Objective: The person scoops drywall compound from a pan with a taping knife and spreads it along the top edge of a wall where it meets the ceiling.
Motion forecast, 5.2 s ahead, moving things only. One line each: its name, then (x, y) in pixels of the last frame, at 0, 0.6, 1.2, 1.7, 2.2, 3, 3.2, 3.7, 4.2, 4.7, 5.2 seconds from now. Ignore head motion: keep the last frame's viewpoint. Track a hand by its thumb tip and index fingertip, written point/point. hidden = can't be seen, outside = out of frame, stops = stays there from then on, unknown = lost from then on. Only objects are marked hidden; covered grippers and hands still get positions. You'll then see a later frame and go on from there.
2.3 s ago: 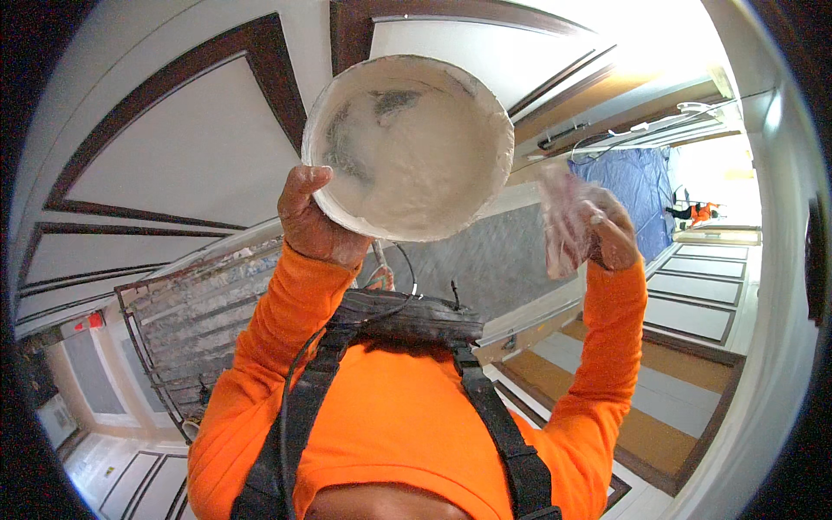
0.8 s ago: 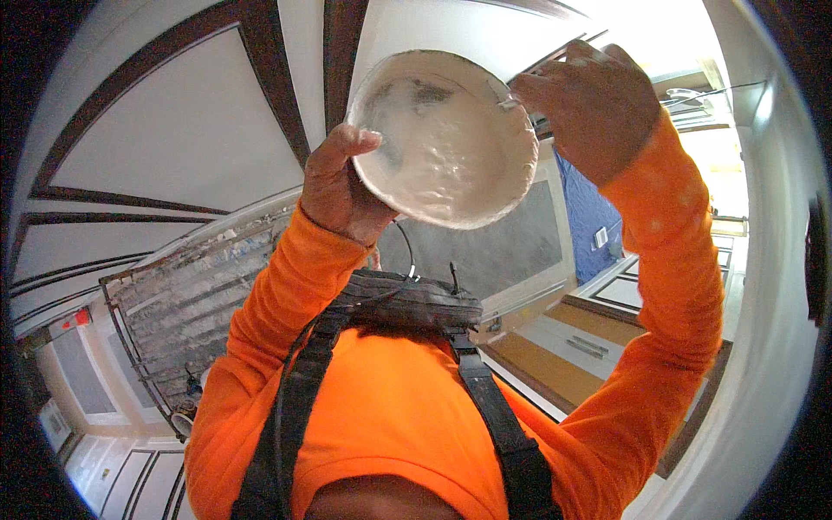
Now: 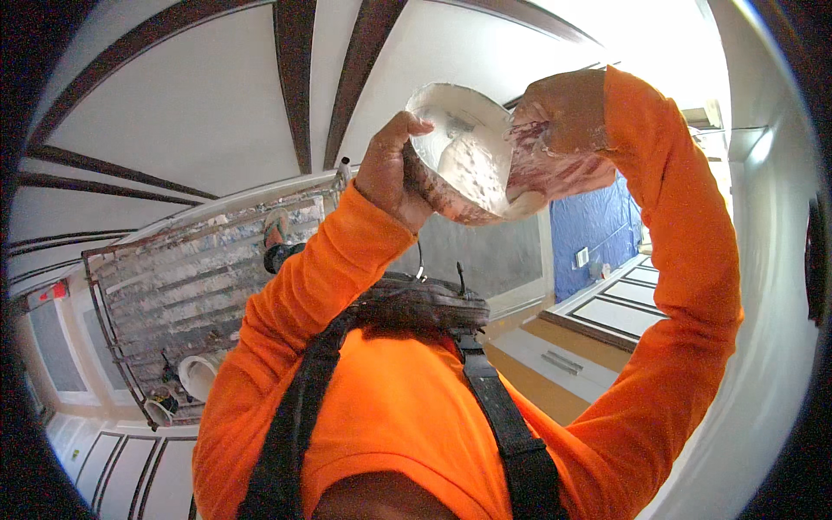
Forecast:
round bowl of drywall compound: (460, 153) (495, 47) outside outside outside outside outside outside stops
reddish flat taping knife: (553, 166) (655, 120) hidden hidden hidden hidden hidden hidden (706, 23) hidden hidden
left hand: (431, 122)/(461, 110) (429, 20)/(455, 6) outside outside outside outside outside outside stops
right hand: (560, 179)/(540, 166) (678, 158)/(679, 115) unknown

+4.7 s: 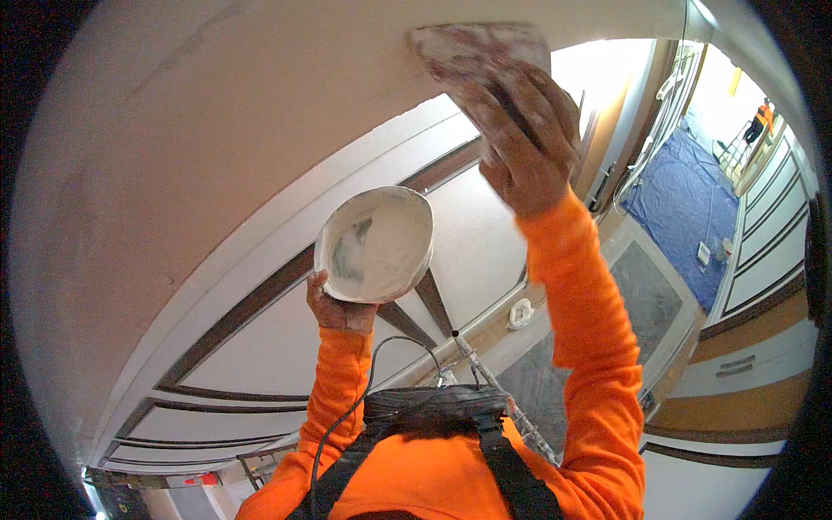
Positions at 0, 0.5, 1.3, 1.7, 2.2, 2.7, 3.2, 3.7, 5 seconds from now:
reddish flat taping knife: (478, 57) (452, 64) (483, 49) (518, 69) (460, 123) (585, 76) (591, 54) (551, 46) (626, 78)
right hand: (470, 134)/(462, 107) (477, 132)/(470, 74) (483, 109)/(483, 52) (516, 109)/(508, 83) (476, 155)/(468, 134) (541, 102)/(558, 64) (555, 77)/(566, 34) (543, 76)/(547, 40) (611, 91)/(614, 73)

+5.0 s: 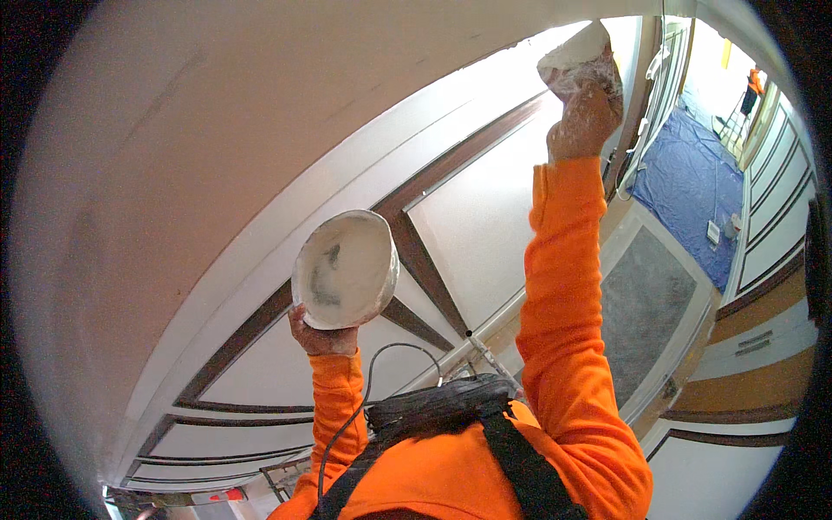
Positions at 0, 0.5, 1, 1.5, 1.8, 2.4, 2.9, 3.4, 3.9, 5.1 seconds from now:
round bowl of drywall compound: (345, 269) (329, 277) (338, 272) (337, 274) (334, 278) (337, 276) (332, 277) (344, 267) stops
reddish flat taping knife: (580, 62) (502, 144) (536, 38) (452, 50) (541, 74) (413, 141) (409, 102) (327, 80) (499, 32) (443, 57)
left hand: (295, 309)/(309, 273) (284, 319)/(296, 287) (290, 312)/(304, 275) (292, 314)/(304, 280) (290, 319)/(303, 285) (293, 318)/(306, 282) (295, 315)/(303, 281) (300, 311)/(308, 276) stops
right hand: (565, 81)/(566, 60) (483, 136)/(483, 101) (524, 74)/(521, 22) (427, 130)/(407, 89) (501, 109)/(496, 76) (437, 164)/(411, 146) (419, 177)/(397, 148) (391, 127)/(350, 139) (522, 74)/(500, 62) (459, 124)/(434, 100)

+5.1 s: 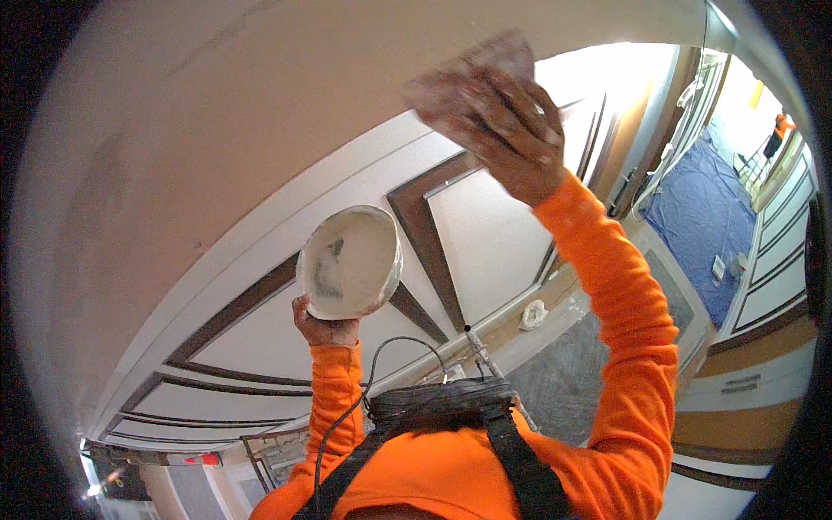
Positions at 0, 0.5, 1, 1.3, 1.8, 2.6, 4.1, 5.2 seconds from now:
round bowl of drywall compound: (348, 261) (346, 266) (344, 270) (340, 269) (342, 272) (343, 268) (355, 273) (351, 287)
reddish flat taping knife: (468, 84) (495, 90) (494, 142) (524, 45) (538, 59) (506, 63) (652, 58) (490, 183)
left hand: (302, 300)/(316, 265) (302, 304)/(314, 270) (297, 307)/(311, 273) (295, 306)/(310, 274) (296, 309)/(308, 276) (298, 303)/(311, 273) (298, 280)/(329, 248) (305, 298)/(332, 274)
right hand: (474, 152)/(452, 129) (511, 122)/(479, 117) (479, 138)/(475, 100) (496, 74)/(475, 26) (555, 102)/(536, 85) (507, 114)/(488, 86) (656, 80)/(660, 84) (491, 166)/(505, 128)

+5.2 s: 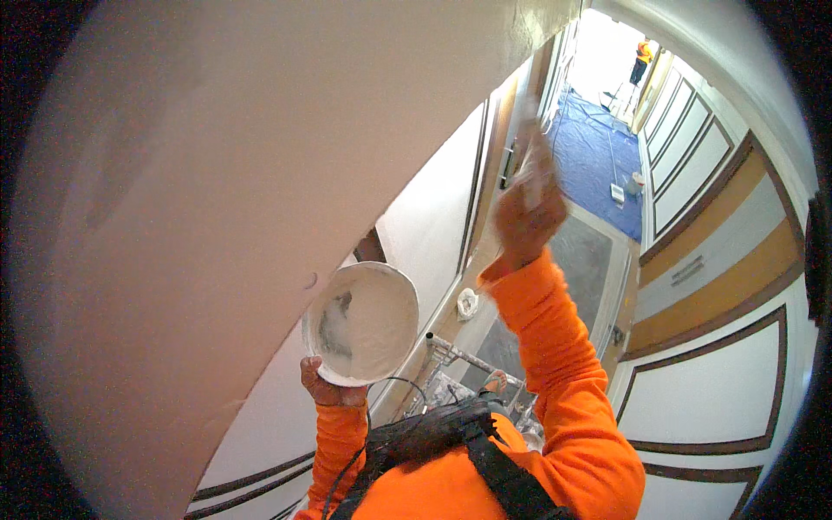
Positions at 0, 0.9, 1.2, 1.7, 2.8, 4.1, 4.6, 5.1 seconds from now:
round bowl of drywall compound: (361, 324) (375, 329) (382, 330) (386, 335) (410, 285) (388, 317) (385, 310) (437, 269)
reddish flat taping knife: (533, 159) (570, 66) (609, 91) (576, 45) (537, 81) (561, 35) (529, 59) (341, 207)
left hand: (316, 358)/(330, 320) (312, 356)/(325, 319) (313, 349)/(331, 310) (302, 348)/(322, 310) (360, 326)/(371, 286) (317, 338)/(332, 298) (327, 341)/(340, 305) (349, 343)/(366, 299)
right hand: (530, 144)/(540, 111) (552, 98)/(558, 74) (585, 105)/(593, 79) (568, 77)/(569, 59) (573, 113)/(546, 88) (565, 53)/(557, 48) (522, 110)/(532, 46) (385, 309)/(372, 243)

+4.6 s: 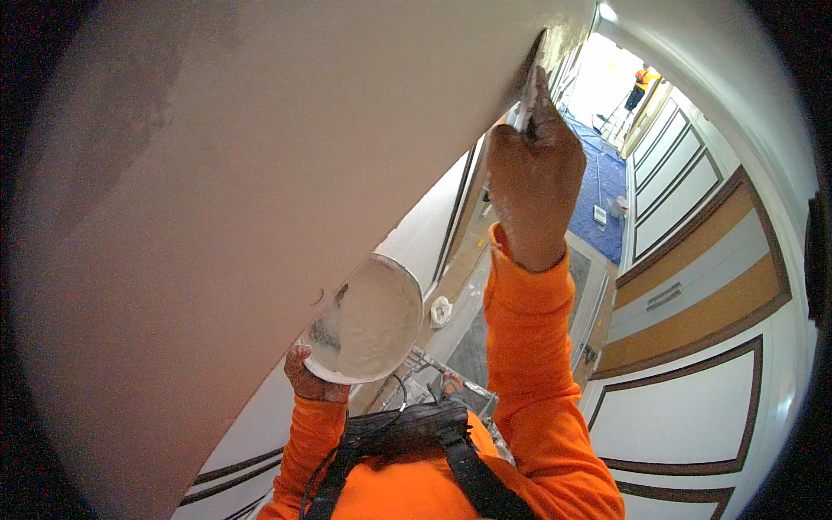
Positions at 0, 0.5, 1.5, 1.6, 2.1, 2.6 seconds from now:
round bowl of drywall compound: (365, 321) (418, 284) hidden hidden (351, 320) (353, 312)
reddish flat taping knife: (532, 88) (341, 228) (509, 78) (481, 98) (527, 65) (559, 38)
left hand: (307, 349)/(320, 313) (329, 353)/(346, 309) unknown
right hand: (519, 138)/(536, 75) (377, 328)/(373, 267) (496, 175)/(524, 77) (460, 237)/(486, 118) (513, 119)/(518, 81) (538, 77)/(557, 34)

